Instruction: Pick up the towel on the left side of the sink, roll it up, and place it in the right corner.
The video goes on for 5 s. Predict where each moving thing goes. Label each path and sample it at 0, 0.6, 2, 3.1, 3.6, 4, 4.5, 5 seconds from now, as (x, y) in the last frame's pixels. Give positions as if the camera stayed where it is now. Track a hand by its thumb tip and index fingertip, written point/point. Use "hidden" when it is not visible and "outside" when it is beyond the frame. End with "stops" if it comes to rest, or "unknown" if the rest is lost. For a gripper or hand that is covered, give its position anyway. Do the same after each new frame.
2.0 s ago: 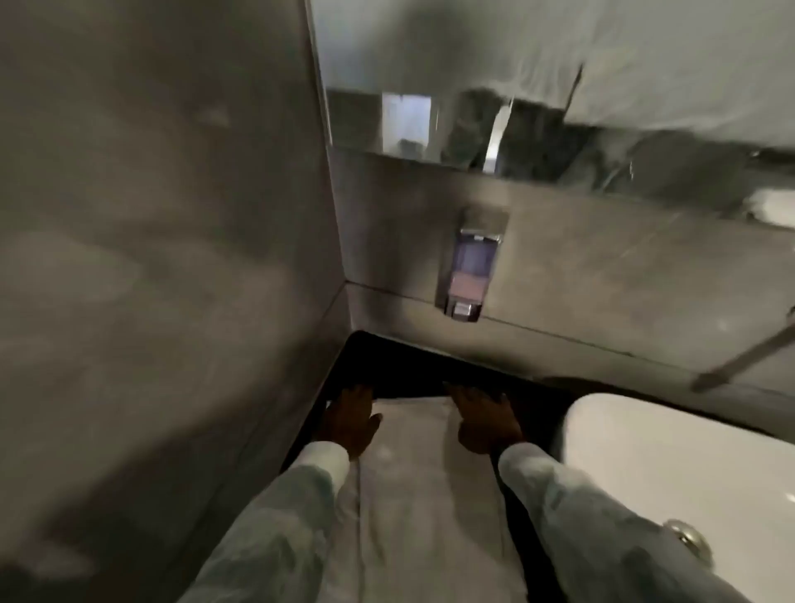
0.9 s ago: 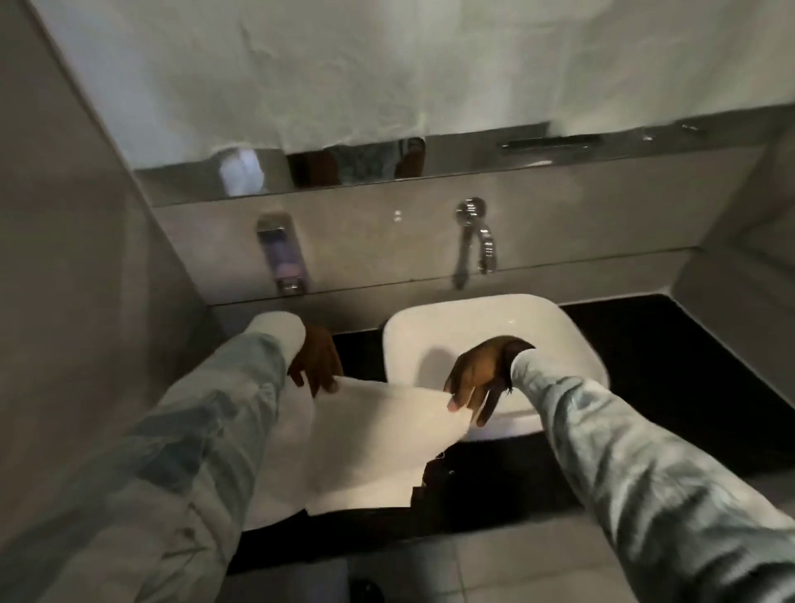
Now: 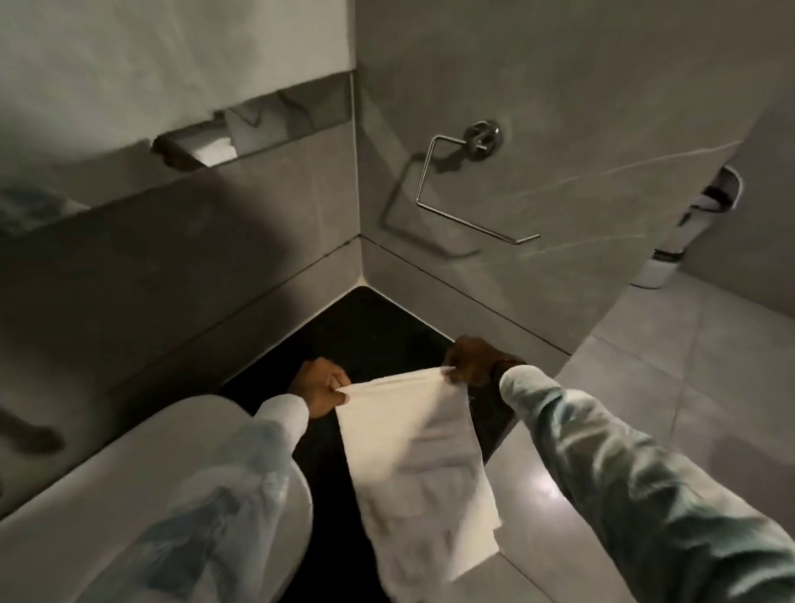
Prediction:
white hand towel: (416, 479) (392, 402) (399, 416) (403, 433) (400, 451) (408, 466) (432, 498) (446, 525)
left hand: (346, 403)/(346, 391) (328, 370)/(327, 374) (343, 387)/(347, 375) (359, 413)/(359, 398) (366, 439)/(369, 421) (377, 461)/(375, 447) (397, 515)/(388, 491) (400, 537)/(396, 499)
right hand: (449, 382)/(449, 377) (427, 360)/(422, 359) (412, 374)/(408, 365) (411, 402)/(411, 392) (417, 442)/(413, 426) (426, 464)/(416, 442) (437, 496)/(426, 467) (454, 528)/(437, 487)

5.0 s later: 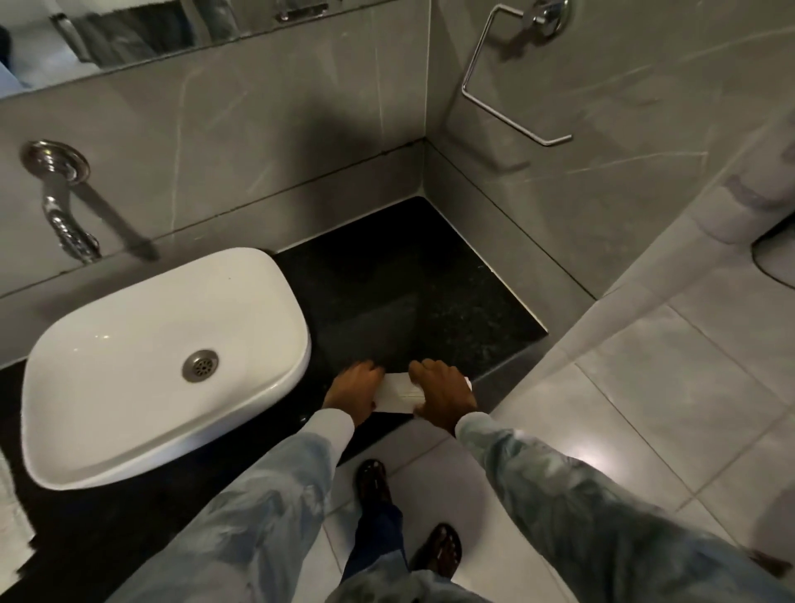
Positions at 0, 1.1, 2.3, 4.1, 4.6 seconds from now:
white hand towel: (397, 393) (408, 229) stops
white hand towel: (10, 528) (10, 528) (10, 528) (258, 468) (397, 391)
left hand: (372, 401)/(380, 375) (391, 222)/(403, 214) (27, 394)/outside (43, 513)/(75, 502) (329, 331)/(333, 323)
right hand: (418, 410)/(414, 375) (399, 237)/(419, 231) (103, 375)/(109, 318) (212, 461)/(224, 446) (417, 342)/(420, 327)

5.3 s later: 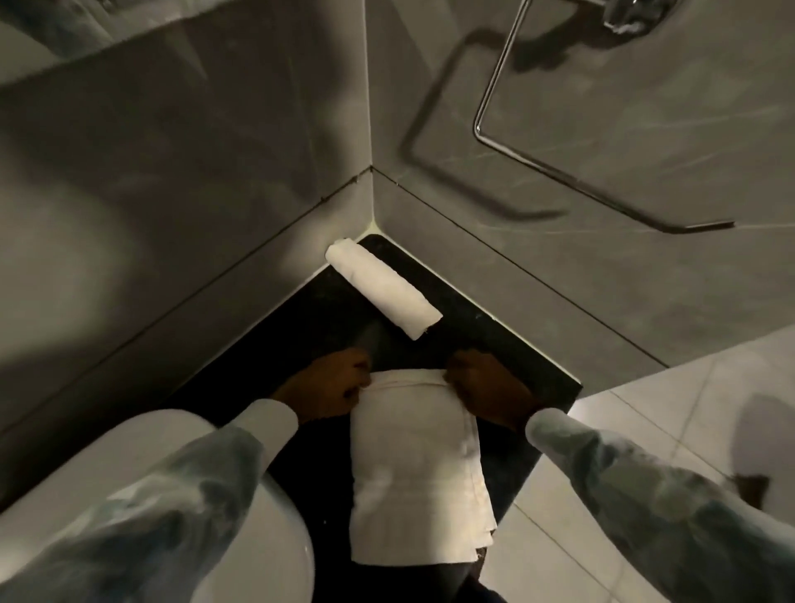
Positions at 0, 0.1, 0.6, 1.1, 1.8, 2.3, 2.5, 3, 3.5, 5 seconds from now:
white hand towel: (417, 469) (417, 469) (419, 476) (420, 485) (420, 480) (417, 485) (416, 487) (418, 504) (410, 526) (425, 526)
left hand: (359, 391)/(359, 389) (362, 388)/(359, 385) (362, 388)/(370, 383) (364, 408)/(374, 399) (350, 448)/(375, 424) (375, 419)/(384, 400) (375, 425)/(381, 413) (378, 456)/(382, 433) (378, 501)/(386, 464) (401, 515)/(407, 476)
right hand: (458, 391)/(453, 385) (447, 386)/(452, 383) (444, 395)/(440, 375) (452, 409)/(449, 407) (457, 420)/(444, 412) (455, 429)/(444, 400) (453, 440)/(444, 422) (447, 451)/(445, 431) (444, 508)/(441, 495) (441, 556)/(445, 503)

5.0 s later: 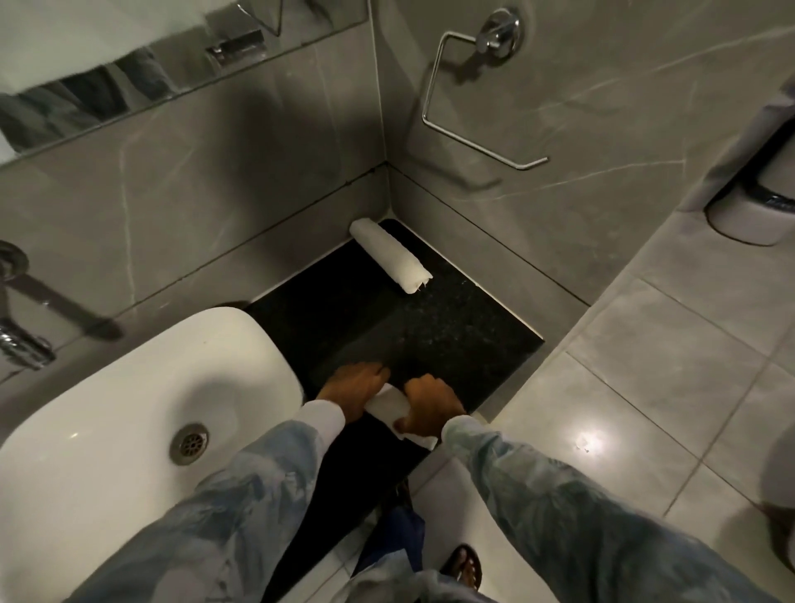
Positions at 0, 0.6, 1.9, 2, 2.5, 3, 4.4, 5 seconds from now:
white hand towel: (389, 407) (360, 274) (362, 261) stops
white hand towel: hidden hidden outside outside outside outside (404, 422) (412, 403)
left hand: (374, 398)/(383, 375) (362, 257)/(369, 249) (167, 395)/(145, 361) (85, 449)/(61, 416) outside outside (360, 359)/(361, 353) (375, 325)/(378, 323)
right hand: (396, 424)/(407, 395) (361, 278)/(372, 271) (241, 365)/(250, 309) (162, 415)/(169, 351) outside outside (450, 365)/(450, 356) (456, 344)/(452, 338)

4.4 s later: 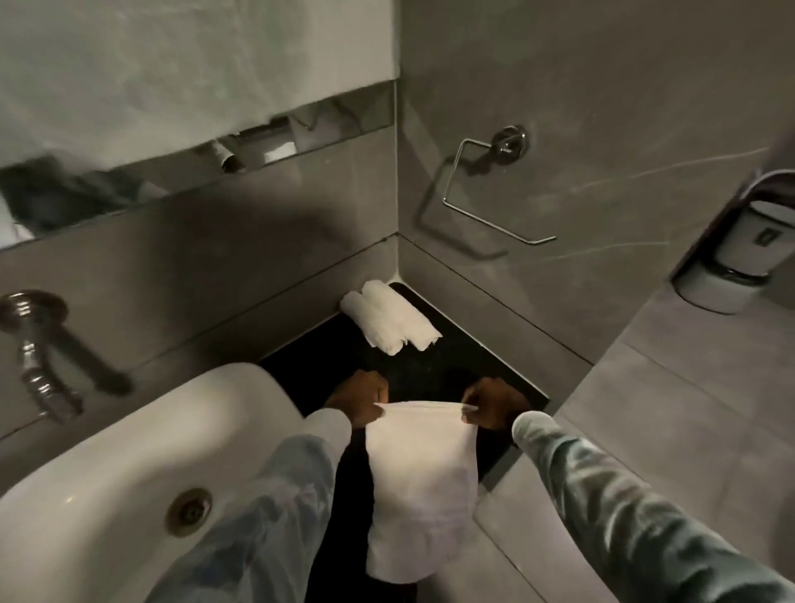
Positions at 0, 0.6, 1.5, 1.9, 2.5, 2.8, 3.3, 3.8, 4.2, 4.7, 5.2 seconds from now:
white hand towel: (421, 485) (424, 462) (423, 467) (423, 472) (426, 444) (425, 448) (422, 451) (416, 457) (424, 465) (431, 480) (424, 497)
left hand: (380, 416)/(381, 410) (389, 383)/(390, 381) (386, 398)/(386, 402) (385, 403)/(394, 393) (392, 389)/(398, 380) (389, 402)/(395, 389) (397, 402)/(404, 392) (396, 418)/(404, 397) (396, 446)/(399, 444) (396, 488)/(404, 474) (405, 508)/(410, 478)
right hand: (466, 423)/(465, 414) (466, 403)/(462, 398) (455, 413)/(452, 405) (446, 408)/(443, 396) (448, 397)/(453, 396) (448, 409)/(446, 396) (450, 422)/(446, 416) (446, 428)/(443, 422) (440, 445)/(439, 432) (447, 464)/(442, 449) (447, 509)/(444, 493)

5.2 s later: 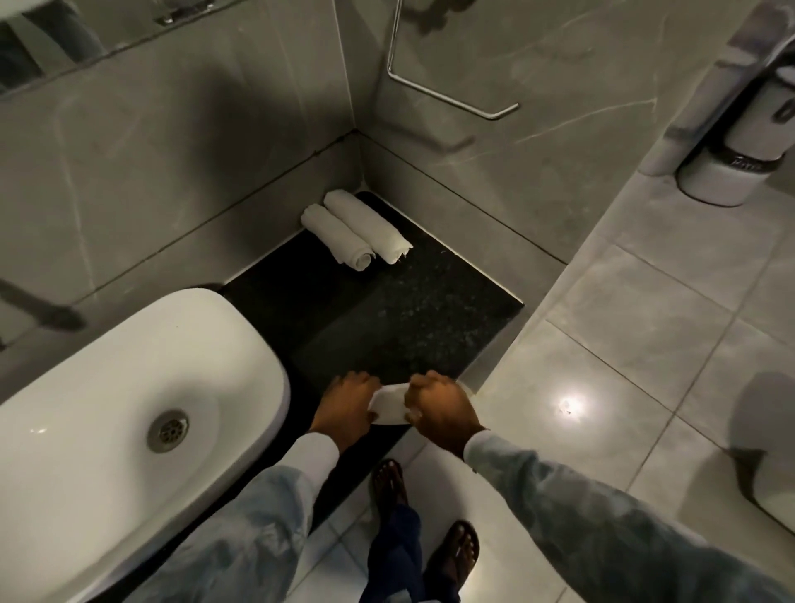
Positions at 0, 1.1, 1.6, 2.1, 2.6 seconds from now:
white hand towel: (391, 404) (309, 266) (313, 247) (319, 241) (323, 242)
left hand: (374, 415)/(379, 388) (289, 283)/(304, 264) (305, 230)/(304, 228) (352, 269)/(317, 237) (356, 270)/(319, 233)
right hand: (412, 414)/(410, 400) (311, 276)/(323, 271) (312, 253)/(327, 252) (370, 255)/(350, 225) (372, 260)/(352, 225)

